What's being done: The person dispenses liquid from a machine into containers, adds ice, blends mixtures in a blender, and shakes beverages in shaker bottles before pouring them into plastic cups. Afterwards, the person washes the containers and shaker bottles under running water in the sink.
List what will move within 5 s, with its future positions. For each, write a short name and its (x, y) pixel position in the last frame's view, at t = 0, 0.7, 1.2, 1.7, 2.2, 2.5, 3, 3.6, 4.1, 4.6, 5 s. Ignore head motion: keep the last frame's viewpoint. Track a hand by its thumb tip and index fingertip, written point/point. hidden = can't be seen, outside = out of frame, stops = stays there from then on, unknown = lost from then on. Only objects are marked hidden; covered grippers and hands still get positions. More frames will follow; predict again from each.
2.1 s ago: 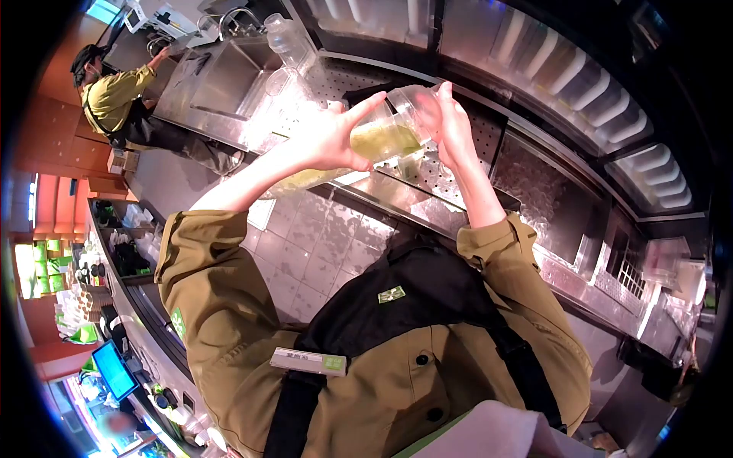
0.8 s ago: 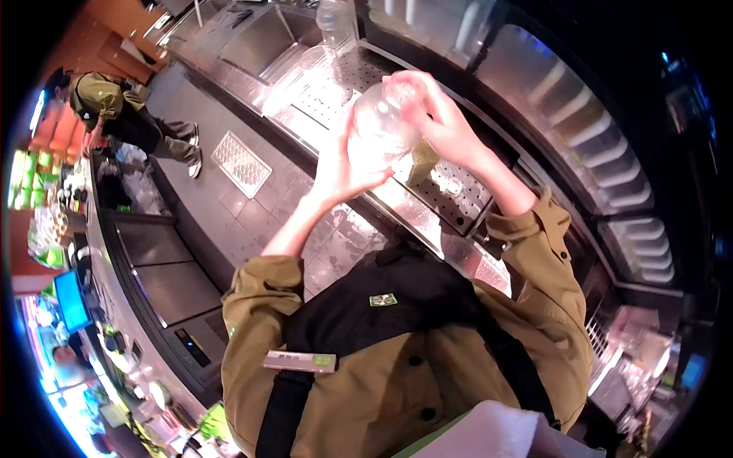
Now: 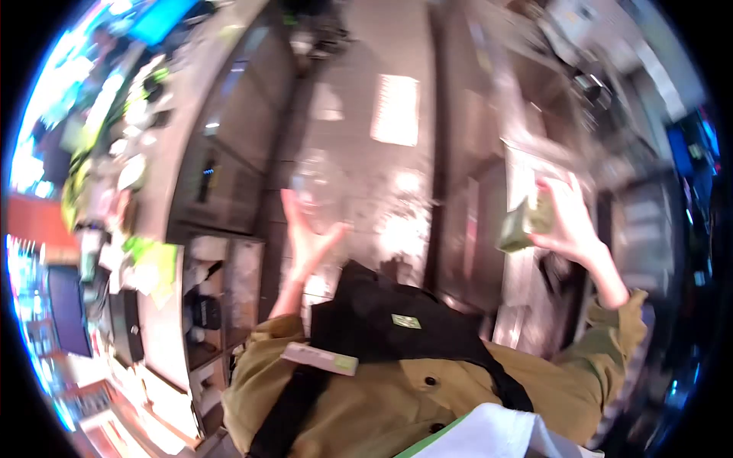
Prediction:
clear shaker bottle: (315, 195) (197, 133) (198, 88) (416, 37) (537, 130) (523, 138) hidden hidden hidden hidden hidden
plastic cup of green drink: (525, 223) (211, 32) (201, 34) stops
clear shaker bottle: (600, 175) (600, 175) (600, 175) (600, 175) (593, 172) (596, 160) (571, 147) (520, 356) outside (462, 448) (416, 436)
clear domed shaker lid: (617, 170) (617, 170) (617, 170) (617, 170) (615, 170) (611, 155) (588, 143) hidden hidden hidden (547, 398)
clear blender jar with pink mixture: outside outside outside outside outside outside outside outside outside outside (551, 403)
left hand: (343, 227)/(285, 189) (212, 134)/(178, 150) (213, 85)/(179, 101) (415, 52)/(401, 19) (548, 106)/(527, 107) (535, 123)/(517, 123) (569, 127)/(557, 150) (519, 353)/(558, 343) outside outside/(473, 453) outside/(416, 444)
right hand: (533, 232)/(539, 181) (208, 28)/(203, 15) (187, 29)/(184, 17) (518, 112)/(534, 122) (614, 151)/(622, 170) (608, 137)/(618, 163) (572, 136)/(594, 151) (497, 365)/(520, 384) outside outside (559, 441)/(549, 434)

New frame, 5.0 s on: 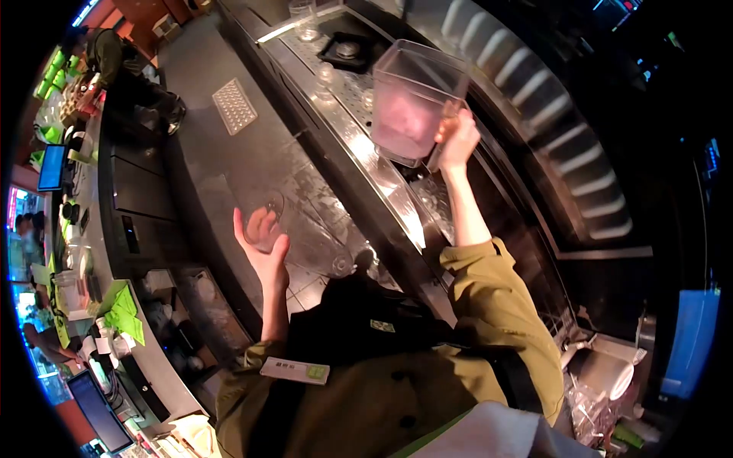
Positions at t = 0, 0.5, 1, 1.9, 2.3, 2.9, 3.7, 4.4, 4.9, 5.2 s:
clear shaker bottle: (266, 223) (280, 171) (591, 317) (609, 321) (593, 316) (581, 304) (573, 317) (573, 317) (573, 317) hidden
clear blender jar with pink mixture: (415, 105) (369, 58) (382, 73) stops
metal ice scoop: hidden hidden hidden hidden hidden hidden hidden (407, 165) (433, 219) (432, 214)
left hand: (287, 237)/(238, 210) (311, 179)/(262, 132) (606, 334)/(631, 292) (622, 349)/(642, 326) (606, 349)/(629, 306) (593, 338)/(612, 299) (551, 289)/(556, 263) (396, 99)/(356, 74) (363, 98)/(340, 73) (359, 88)/(333, 58)
right hand: (467, 111)/(448, 121) (375, 81)/(373, 79) (646, 402)/(648, 408) (522, 371)/(535, 374) (525, 371)/(533, 374) (523, 370)/(532, 372) (524, 338)/(530, 330) (421, 166)/(426, 172) (454, 216)/(458, 215) (451, 216)/(452, 220)

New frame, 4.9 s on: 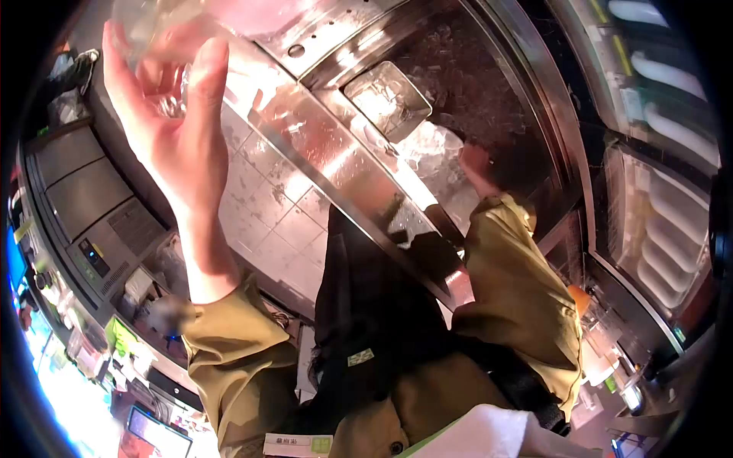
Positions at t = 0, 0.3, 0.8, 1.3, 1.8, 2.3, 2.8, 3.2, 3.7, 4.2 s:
clear blender jar with pink mixture: (258, 14) (258, 14) outside outside outside outside outside (43, 161) hidden hidden
metal ice scoop: (429, 147) (431, 155) hidden (520, 90) (448, 161) outside (407, 110) hidden hidden hidden
right hand: (461, 146)/(465, 143) (460, 162)/(459, 164) unknown

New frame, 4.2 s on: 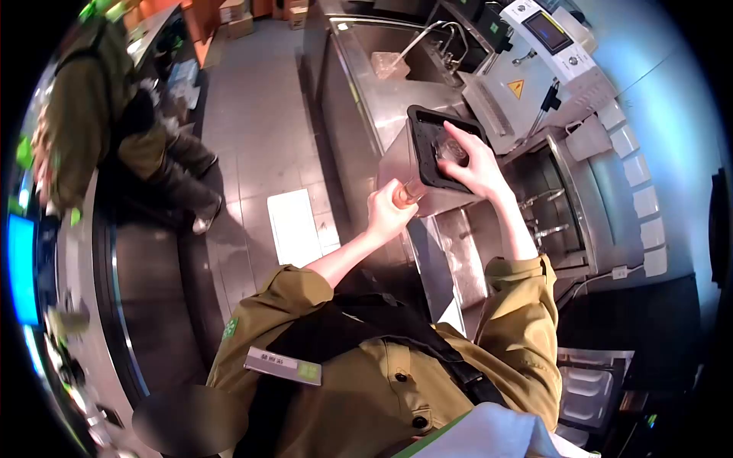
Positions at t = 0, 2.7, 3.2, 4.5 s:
clear blender jar: hidden outside (386, 75) (412, 43)
black square blender lid: hidden outside (390, 75) (421, 25)
left hand: (412, 202)/(400, 199) outside (389, 75)/(383, 69) (432, 53)/(449, 49)
right hand: (445, 164)/(451, 125) (485, 9)/(491, 11) (372, 74)/(389, 83) (401, 30)/(403, 27)

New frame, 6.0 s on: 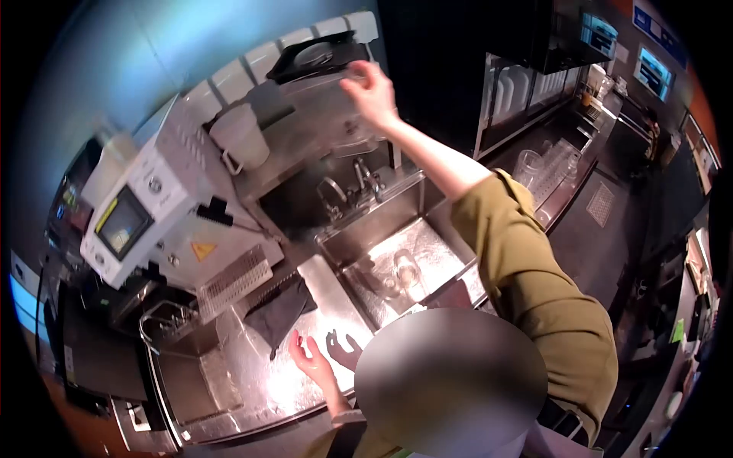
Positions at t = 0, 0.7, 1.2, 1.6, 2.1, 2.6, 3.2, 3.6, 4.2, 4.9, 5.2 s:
clear shaker bottle: hidden (590, 93) (590, 93) (592, 90) (588, 91) (601, 127) (581, 123) stops
metal ice scoop: hidden hidden hidden hidden hidden (565, 153) (540, 178) (532, 149) (530, 163) (563, 105) (559, 128)
left hand: (309, 339)/(296, 332) (579, 216)/(576, 210) (621, 119)/(616, 114) (605, 82)/(594, 73) (596, 84)/(588, 73) (606, 115)/(602, 105) (583, 116)/(575, 104) (594, 132)/(590, 134) (589, 103)/(578, 104) (588, 99)/(571, 104) (581, 101)/(572, 104)
right hand: (342, 84)/(354, 65) (603, 178)/(586, 168) (621, 171)/(616, 170) (642, 171)/(642, 174) (622, 137)/(620, 137) (583, 133)/(580, 134) (559, 164)/(557, 163) (547, 137)/(548, 137) (547, 147)/(547, 149) (579, 81)/(576, 81) (578, 108)/(572, 104)

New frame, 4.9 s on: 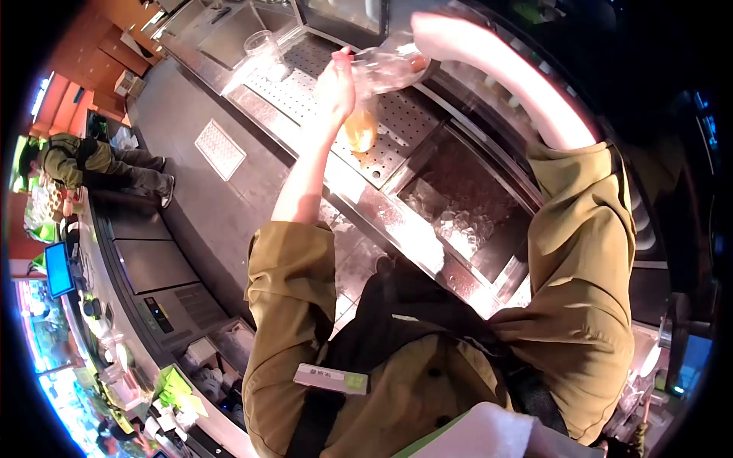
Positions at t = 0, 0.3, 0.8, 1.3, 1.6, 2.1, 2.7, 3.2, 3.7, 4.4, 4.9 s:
clear shaker bottle: (360, 114) (362, 114) (344, 84) (335, 54) (335, 54) (335, 54) (335, 54) (335, 54) (337, 57) (328, 50) (330, 53)
clear domed shaker lid: (317, 136) (317, 136) (317, 136) (317, 136) (317, 136) (317, 136) (317, 136) (279, 50) (332, 27) (318, 17) (324, 26)
small clear shaker cap: hidden hidden hidden hidden (316, 100) (281, 75) (366, 115) (363, 120) (360, 125) (318, 5) (325, 14)
metal ice scoop: (389, 66) (444, 155) (423, 205) hidden hidden hidden hidden hidden hidden hidden hidden
clear measuring cup: (267, 55) (267, 55) (267, 55) (267, 55) (267, 55) (274, 50) (290, 35) stops
sliding steel ice bin cover: hidden hidden (533, 213) (470, 174) stops
left hand: (337, 51)/(347, 48) (382, 74)/(349, 50) (359, 66)/(328, 30) (296, 30)/(279, 9) (240, 79)/(236, 74) (265, 57)/(272, 58) (304, 76)/(308, 82) (283, 56)/(272, 38) (339, 47)/(323, 10) (330, 35)/(316, 8) (307, 46)/(311, 47)
right hand: (428, 40)/(440, 48) (465, 156)/(476, 146) (501, 189)/(512, 181) (359, 119)/(367, 104) (312, 105)/(319, 84) (271, 80)/(281, 65) (358, 114)/(377, 105) (360, 108)/(386, 97) (348, 128)/(353, 113) (299, 18)/(322, 4) outside/(319, 4)

